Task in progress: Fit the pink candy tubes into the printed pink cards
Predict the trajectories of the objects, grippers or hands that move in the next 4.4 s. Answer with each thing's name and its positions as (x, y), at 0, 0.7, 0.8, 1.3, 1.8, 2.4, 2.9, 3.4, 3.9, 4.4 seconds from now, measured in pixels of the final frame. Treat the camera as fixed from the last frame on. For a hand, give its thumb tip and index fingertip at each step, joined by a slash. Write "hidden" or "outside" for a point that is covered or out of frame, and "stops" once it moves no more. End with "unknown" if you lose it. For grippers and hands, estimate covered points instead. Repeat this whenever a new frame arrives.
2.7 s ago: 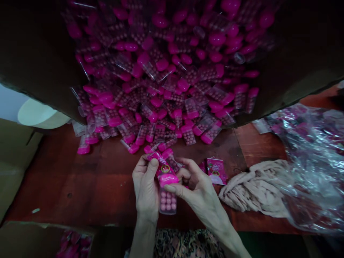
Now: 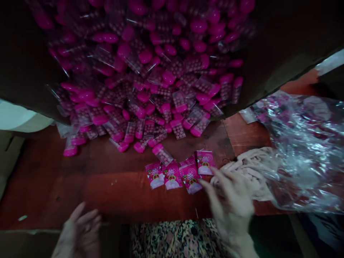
printed pink card sleeve: (191, 178) (167, 173) (169, 176) (154, 175) (137, 163) (151, 157) (154, 157) (158, 152) (163, 158) (156, 159)
clear candy tube with pink cap: (163, 155) (163, 155) (163, 155) (163, 155) (172, 161) (168, 171) (170, 172) (171, 170) (172, 172) (165, 172)
left hand: (90, 207)/(94, 201) (165, 175)/(167, 174) (166, 172)/(165, 169) (152, 167)/(150, 169) (131, 153)/(131, 156) (148, 153)/(149, 156) (161, 156)/(162, 153) (163, 154)/(168, 158) (166, 164)/(171, 165) (161, 167)/(167, 174)
right hand: (203, 178)/(206, 169) (175, 182)/(169, 177) (174, 181)/(173, 172) (167, 171)/(163, 182) (167, 164)/(171, 165) (165, 177)/(167, 175) (166, 175)/(164, 171) (170, 176)/(169, 166) (167, 177)/(167, 173) (162, 181)/(159, 174)

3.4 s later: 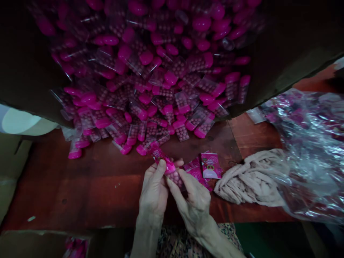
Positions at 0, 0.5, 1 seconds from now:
printed pink card sleeve: (160, 156) (165, 162) (159, 163)
left hand: (166, 158)/(171, 162) (168, 169)/(174, 170) (163, 171)/(170, 179)
right hand: (173, 180)/(172, 170) (170, 182)/(170, 177) (165, 186)/(162, 179)

